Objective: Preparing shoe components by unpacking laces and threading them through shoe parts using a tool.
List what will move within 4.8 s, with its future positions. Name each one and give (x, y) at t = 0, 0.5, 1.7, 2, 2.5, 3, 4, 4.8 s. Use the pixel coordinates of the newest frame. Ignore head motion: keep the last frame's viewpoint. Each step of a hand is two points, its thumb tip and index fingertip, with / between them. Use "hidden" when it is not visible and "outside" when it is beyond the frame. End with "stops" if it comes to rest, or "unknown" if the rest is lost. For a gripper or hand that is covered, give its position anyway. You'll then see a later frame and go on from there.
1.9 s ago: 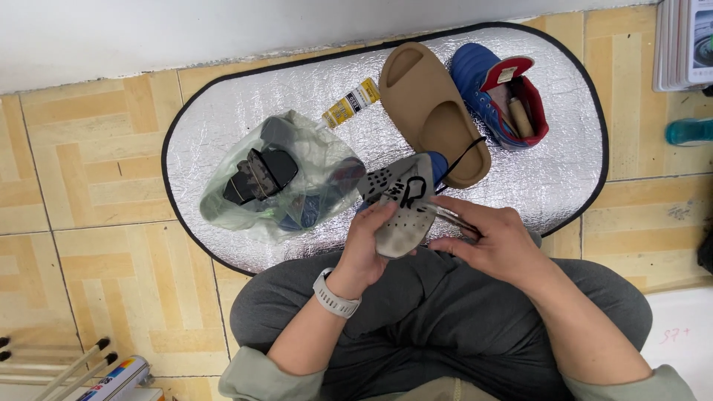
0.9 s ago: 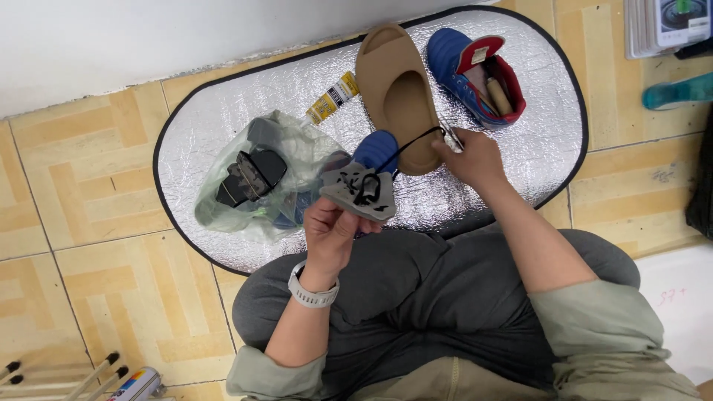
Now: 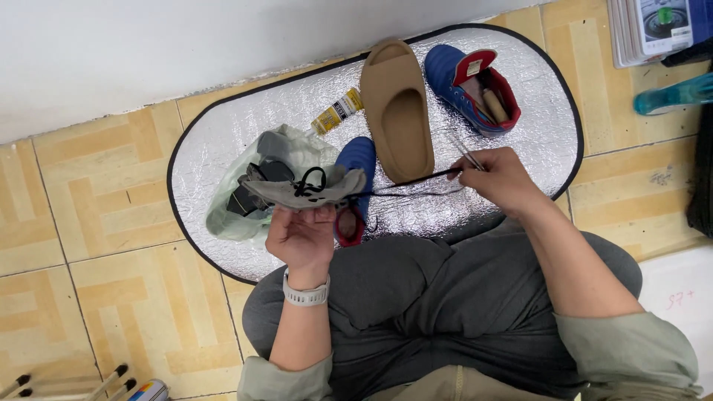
gray perforated shoe upper: (305, 189) (306, 184) (388, 194) (380, 190) (368, 185) stops
black shoelace: (401, 186) (469, 174) (434, 151) (421, 159) (415, 164) stops
metal tweezers: (467, 154) (619, 157) (435, 160) (440, 164) (400, 195) (396, 194) (388, 192) (389, 194)
left hand: (281, 208)/(293, 215) (277, 196)/(281, 188) (367, 199)/(396, 198) (390, 210)/(390, 198) (384, 203)/(381, 194) (385, 202)/(383, 199) (373, 201)/(381, 198) (374, 205)/(383, 204)
right hand: (462, 180)/(454, 174) (697, 111)/(686, 110) (412, 183)/(414, 165) (436, 169)/(430, 155) (419, 205)/(419, 194) (413, 203)/(414, 193) (407, 195)/(403, 193) (410, 198)/(399, 192)

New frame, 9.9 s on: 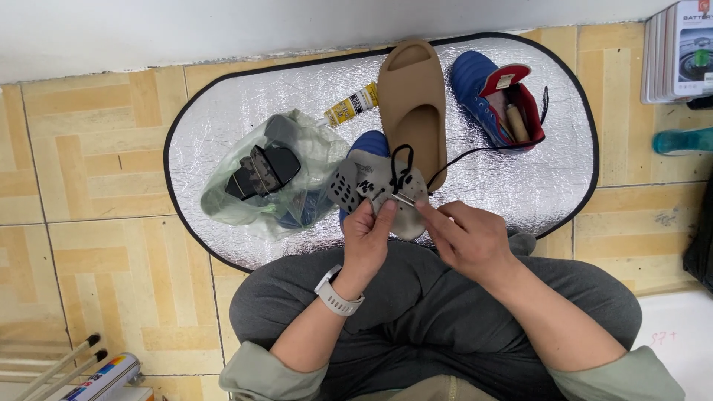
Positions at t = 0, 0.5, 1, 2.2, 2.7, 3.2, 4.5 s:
metal tweezers: (409, 202) (419, 204) (419, 208) (422, 210) (419, 204) (410, 204) (407, 203)

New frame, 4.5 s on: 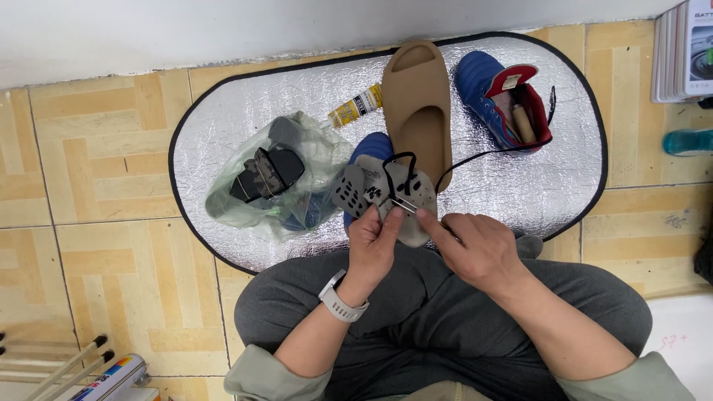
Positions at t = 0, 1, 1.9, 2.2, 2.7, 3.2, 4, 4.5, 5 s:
black shoelace: (443, 176) (444, 174) (447, 192) (447, 191) (449, 185) (449, 183) (448, 182) stops
metal tweezers: (409, 207) (411, 204) (414, 206) (412, 208) (418, 208) (411, 208) (410, 207) (422, 213) (411, 206)

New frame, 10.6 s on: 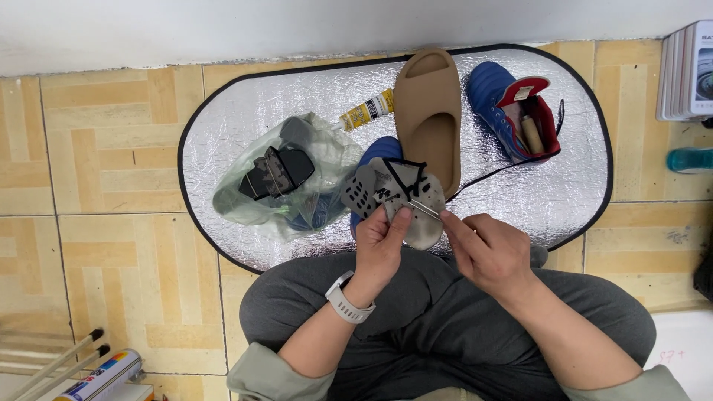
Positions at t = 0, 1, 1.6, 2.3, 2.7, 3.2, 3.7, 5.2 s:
metal tweezers: (428, 211) (427, 210) (425, 207) (423, 207) (430, 210) (438, 219) (428, 216) (447, 212)
left hand: (403, 211)/(413, 217) (405, 212)/(414, 214) (406, 211)/(416, 216) (406, 212)/(416, 222) (399, 211)/(411, 217) (410, 214)/(419, 222) (410, 215)/(418, 223) (415, 225)/(416, 243)
right hand: (454, 221)/(443, 211) (448, 222)/(437, 208) (450, 225)/(434, 210) (448, 225)/(434, 211) (452, 227)/(444, 212) (459, 221)/(440, 217) (456, 225)/(435, 217) (463, 208)/(455, 216)

